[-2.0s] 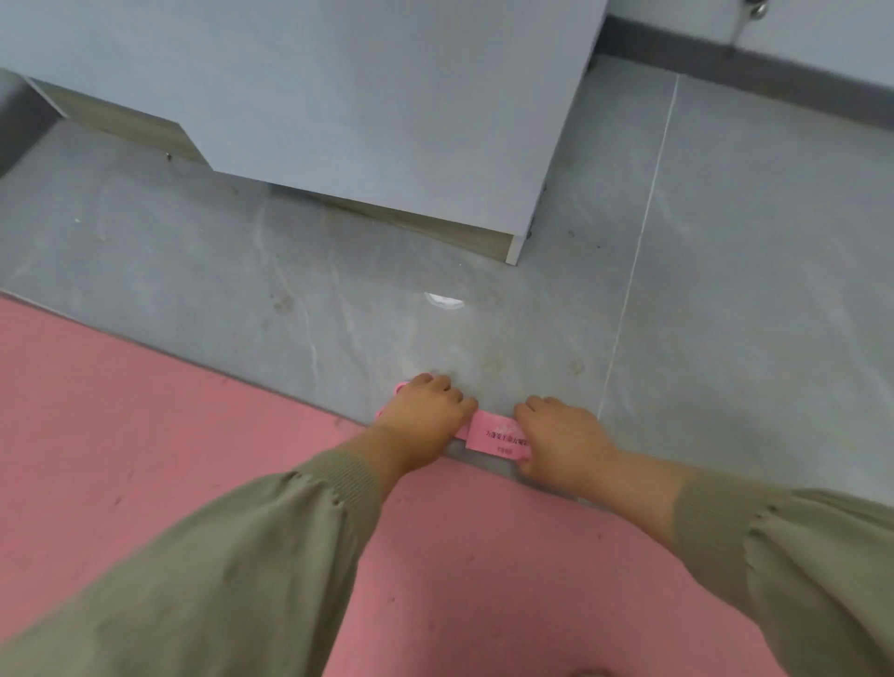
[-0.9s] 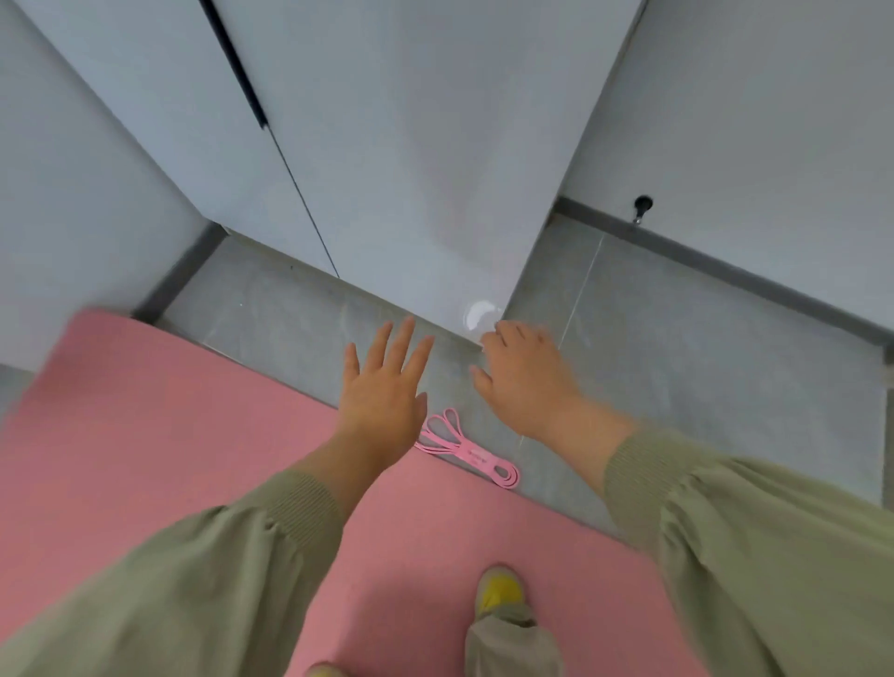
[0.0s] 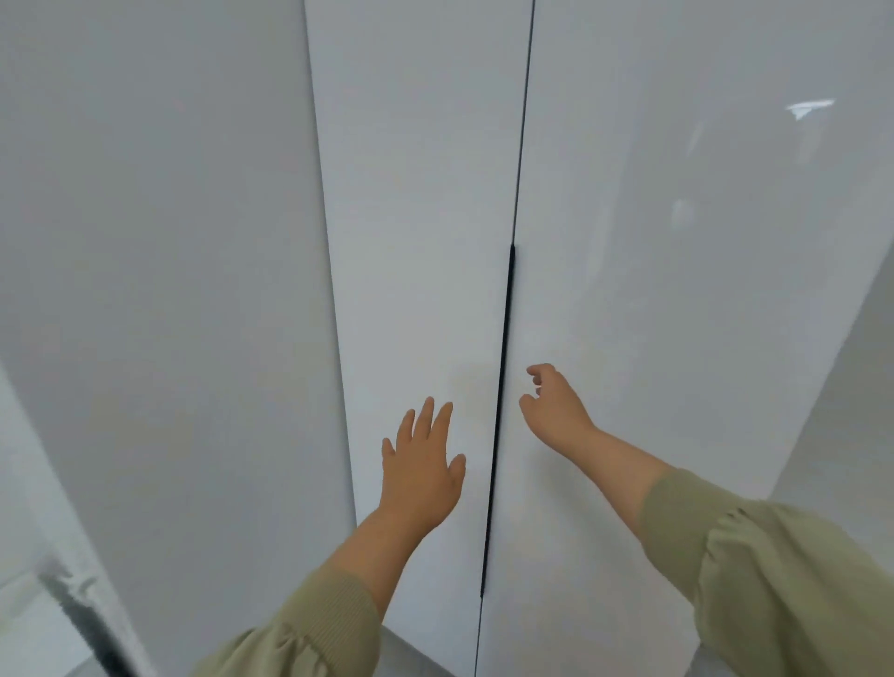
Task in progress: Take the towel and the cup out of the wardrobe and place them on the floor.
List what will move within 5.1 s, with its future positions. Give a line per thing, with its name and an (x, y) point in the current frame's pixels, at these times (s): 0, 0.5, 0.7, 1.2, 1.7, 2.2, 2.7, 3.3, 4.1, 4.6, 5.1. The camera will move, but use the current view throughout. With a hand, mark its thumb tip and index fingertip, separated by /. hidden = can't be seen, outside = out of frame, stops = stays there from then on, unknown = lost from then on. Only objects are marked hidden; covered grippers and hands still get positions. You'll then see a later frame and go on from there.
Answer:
white wardrobe door with black handle: (670, 335) (669, 275) (671, 281) (669, 311) (791, 436) outside stops
yellow towel: hidden hidden hidden hidden (686, 174) (686, 174) (686, 174) (686, 174) (686, 174) (682, 182) (702, 129)
clear glass mug: hidden hidden hidden hidden (680, 184) (680, 184) (680, 184) (680, 184) (637, 186) stops
left hand: (458, 447)/(444, 396) (421, 353)/(416, 310) (396, 350)/(395, 307) (406, 394)/(427, 334) (484, 474)/(540, 407) (482, 409)/(526, 339) (505, 271)/(533, 207) (659, 159)/(652, 145) (616, 164)/(605, 195) (629, 174)/(615, 201) (626, 176)/(617, 200)
right hand: (526, 395)/(528, 366) (488, 321)/(508, 299) (485, 323)/(500, 314) (477, 371)/(496, 375) (652, 498)/(684, 539) (630, 454)/(704, 388) (701, 235)/(762, 196) (743, 174)/(733, 163) (675, 139)/(731, 116) (651, 193)/(703, 157) (729, 108)/(743, 115)

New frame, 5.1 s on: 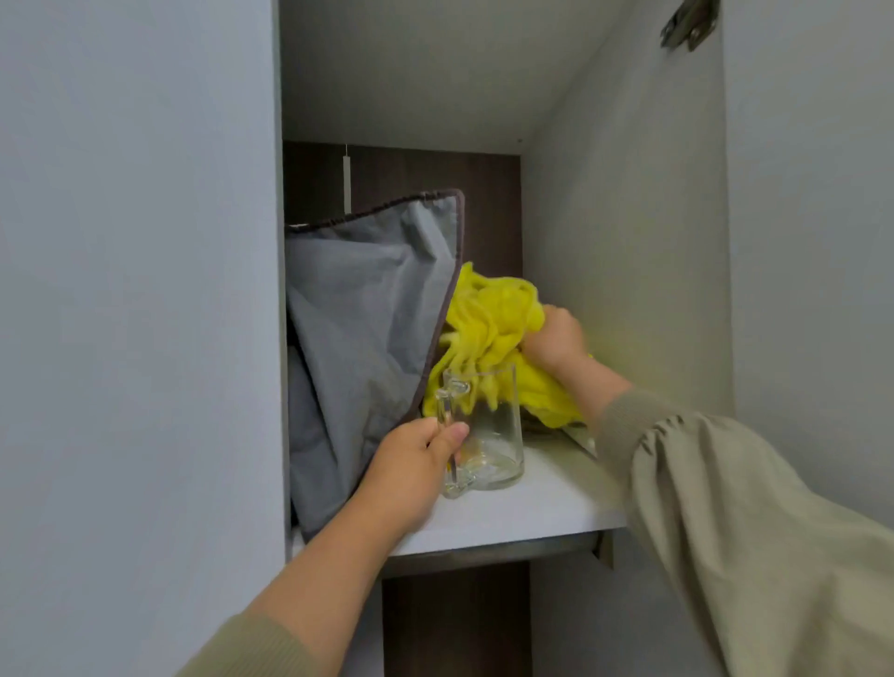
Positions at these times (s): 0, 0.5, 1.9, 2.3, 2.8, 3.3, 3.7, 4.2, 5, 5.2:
yellow towel: (500, 342) (551, 236) (573, 338) (562, 370) (559, 367) (557, 352) (549, 282) (570, 270) (595, 322) (597, 325)
small crumpled clear plastic bag: hidden (552, 339) (516, 398) (517, 428) (523, 426) (521, 412) (517, 389) (515, 372) (465, 283) (459, 306)
left hand: (459, 418)/(456, 456) (455, 417)/(437, 451) (476, 352)/(487, 300) (456, 338)/(465, 339) (455, 351)/(473, 357) (495, 337)/(465, 364) (482, 309)/(469, 294) (449, 299)/(449, 297) (459, 271)/(457, 268) (456, 309)/(459, 306)
right hand: (515, 321)/(523, 326) (582, 201)/(587, 195) (598, 302)/(597, 298) (571, 310)/(555, 301) (551, 434)/(529, 341) (565, 324)/(559, 303) (584, 233)/(588, 216) (619, 200)/(628, 184) (624, 237)/(631, 206) (625, 231)/(631, 203)

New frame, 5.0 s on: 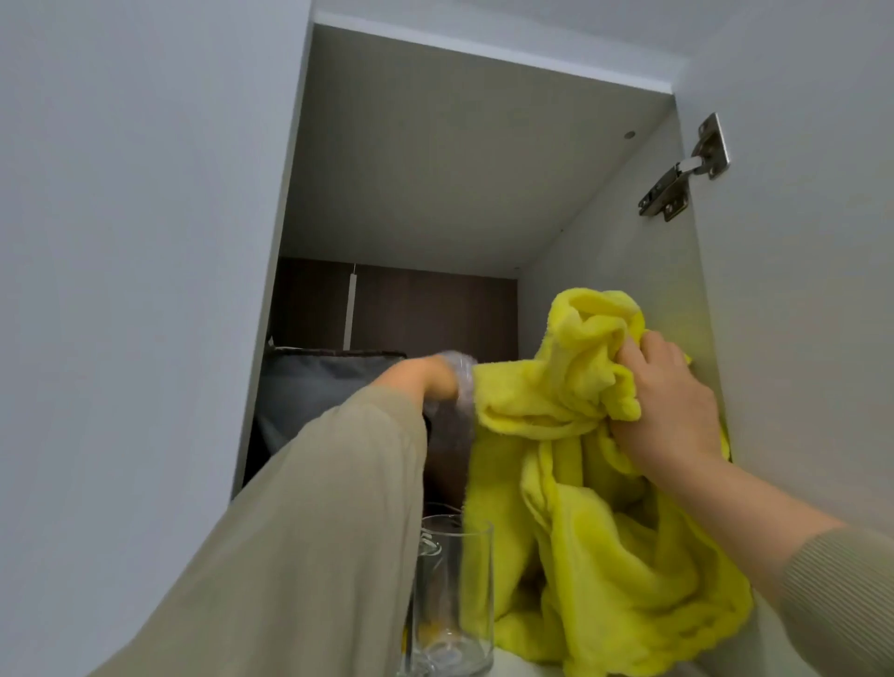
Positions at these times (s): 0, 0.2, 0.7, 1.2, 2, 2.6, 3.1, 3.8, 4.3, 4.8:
yellow towel: (587, 482) (589, 485) (601, 475) (592, 508) (570, 479) (570, 484) (586, 552) outside hidden hidden
clear glass mug: (453, 593) (453, 593) (453, 593) (453, 593) (453, 593) (434, 612) (444, 588) (464, 649) hidden hidden
small crumpled clear plastic bag: (454, 412) (447, 435) (461, 498) stops
left hand: (448, 400)/(447, 394) (443, 440)/(447, 434) (557, 460)/(526, 416) (516, 418)/(530, 406) (493, 439)/(521, 394) (443, 555)/(401, 562) (445, 529)/(439, 576) (484, 627)/outside unknown
right hand: (615, 386)/(619, 356) (614, 381)/(619, 353) (628, 363)/(632, 334) (584, 475)/(585, 377) (562, 403)/(576, 393) (571, 389)/(608, 355) (598, 470)/(651, 419) (730, 525)/(821, 468) unknown

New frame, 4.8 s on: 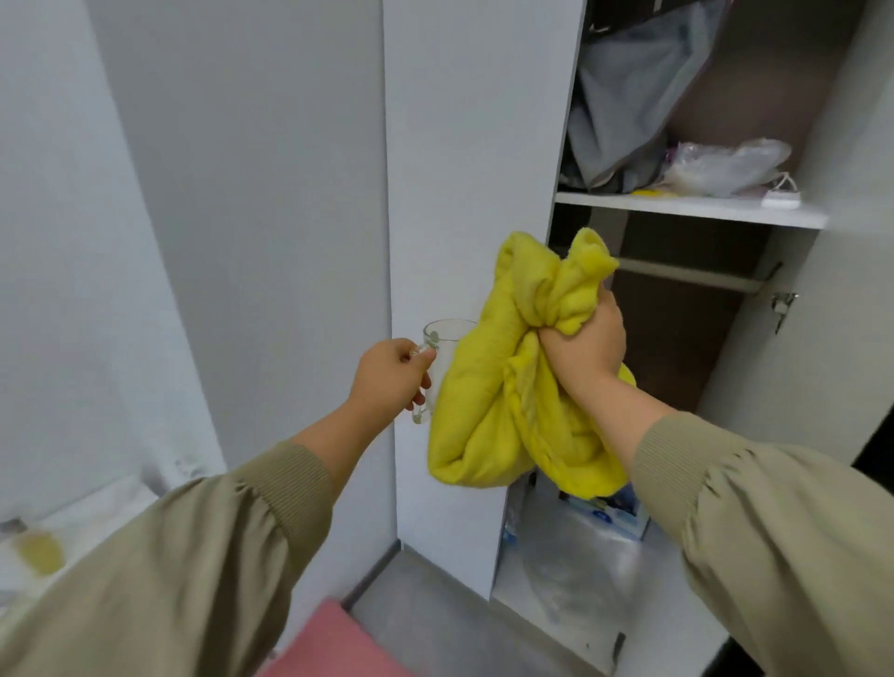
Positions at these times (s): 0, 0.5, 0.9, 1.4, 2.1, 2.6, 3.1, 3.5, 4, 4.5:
yellow towel: (528, 370) (458, 510) outside outside outside (422, 648) (428, 640) (431, 642) (448, 633) (465, 640)
clear glass mug: (444, 360) (380, 502) outside outside outside (393, 642) (403, 622) (405, 621) (411, 630) (411, 630)
left hand: (427, 350)/(426, 375) (368, 524)/(371, 550) outside outside outside (389, 665)/(394, 669) (398, 639)/(401, 645) (398, 636)/(401, 642) (398, 610)/(398, 606) (442, 649)/(438, 615)
right hand: (543, 314)/(567, 290) (462, 437)/(470, 416) (385, 640)/(392, 609) outside (410, 670)/(421, 651) (430, 627)/(441, 616) (440, 621)/(449, 610) (439, 624)/(449, 606) (470, 608)/(473, 603) (486, 626)/(482, 618)

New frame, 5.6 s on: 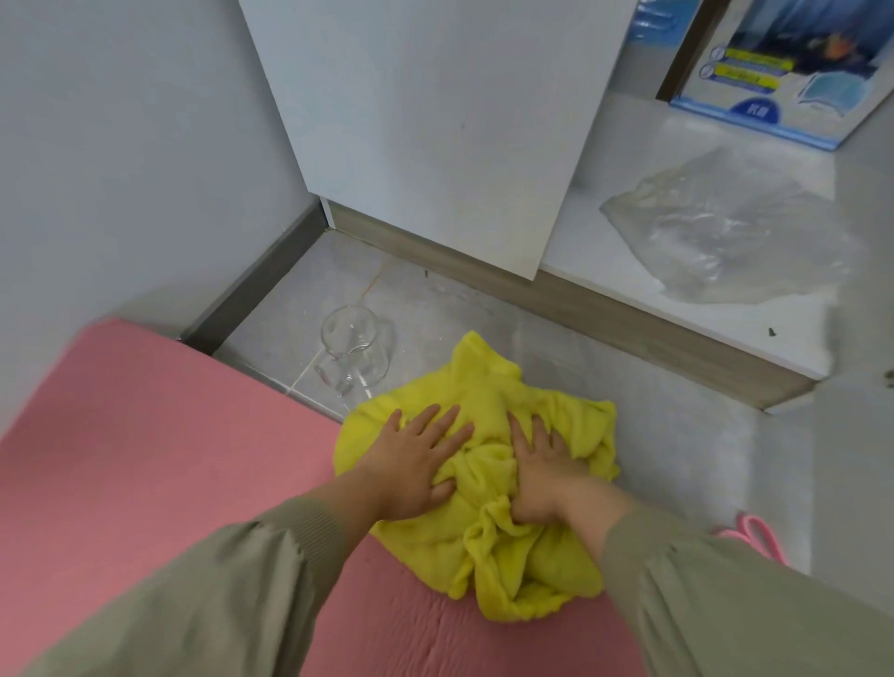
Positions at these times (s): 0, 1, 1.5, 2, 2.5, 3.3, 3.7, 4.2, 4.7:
yellow towel: (486, 482) (677, 499) (677, 499) (677, 499) (677, 499) hidden hidden hidden hidden

